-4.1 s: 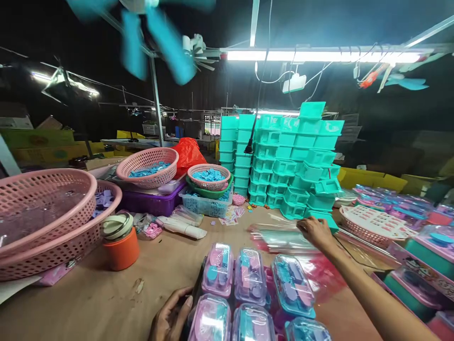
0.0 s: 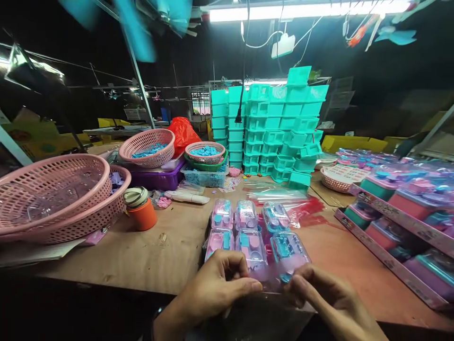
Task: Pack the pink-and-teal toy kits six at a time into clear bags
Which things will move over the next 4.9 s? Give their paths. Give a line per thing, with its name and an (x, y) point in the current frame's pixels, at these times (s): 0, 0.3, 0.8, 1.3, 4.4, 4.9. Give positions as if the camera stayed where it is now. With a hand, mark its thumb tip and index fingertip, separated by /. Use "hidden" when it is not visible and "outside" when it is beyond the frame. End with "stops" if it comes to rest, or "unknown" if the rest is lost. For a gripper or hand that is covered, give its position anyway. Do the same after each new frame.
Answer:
clear plastic bag: (266, 308) (273, 305) (274, 326) (267, 314) outside outside
left hand: (268, 284)/(244, 285) (262, 271)/(266, 251) (278, 252)/(283, 260) (241, 239)/(244, 249) unknown

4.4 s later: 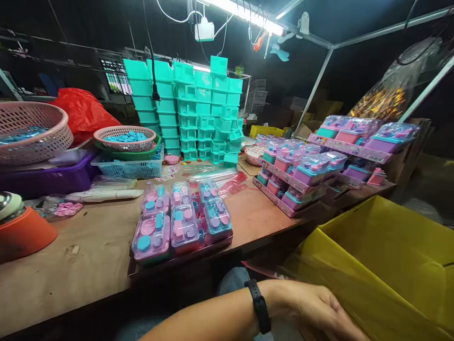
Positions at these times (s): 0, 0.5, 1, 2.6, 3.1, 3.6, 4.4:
clear plastic bag: (326, 279) (304, 276) (276, 271) (197, 233) (176, 254) (152, 278) (179, 222)
left hand: outside (276, 259)/(288, 294) (261, 297)/(228, 233) (156, 219)/(163, 222) unknown

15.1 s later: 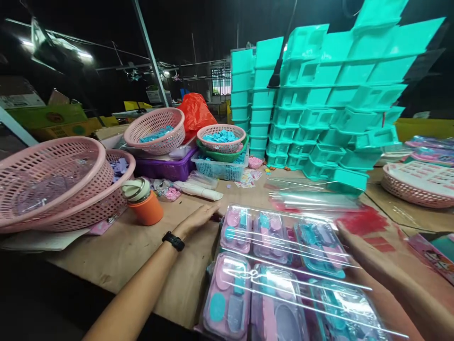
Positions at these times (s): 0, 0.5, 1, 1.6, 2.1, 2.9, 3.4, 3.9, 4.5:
clear plastic bag: (287, 275) (288, 289) (287, 292) (291, 305) (290, 301) (291, 299) (289, 296) (282, 290) (278, 285)
left hand: (226, 202)/(223, 218) (175, 307)/(187, 297) outside outside outside outside outside outside outside
right hand: (334, 225)/(329, 237) outside outside outside outside outside outside unknown

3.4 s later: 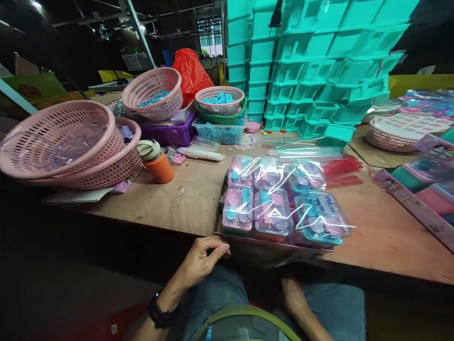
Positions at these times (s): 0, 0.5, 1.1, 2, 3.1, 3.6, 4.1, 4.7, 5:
clear plastic bag: (280, 207) (275, 207) (272, 206) (272, 206) (281, 207) (283, 206) (274, 208) (274, 206) (273, 199)
left hand: (229, 246)/(231, 262) (228, 247)/(227, 261) (227, 248)/(223, 264) (228, 242)/(221, 259) (229, 248)/(232, 255) (223, 239)/(223, 255) (223, 238)/(227, 249) (226, 237)/(224, 252) (218, 234)/(210, 250)

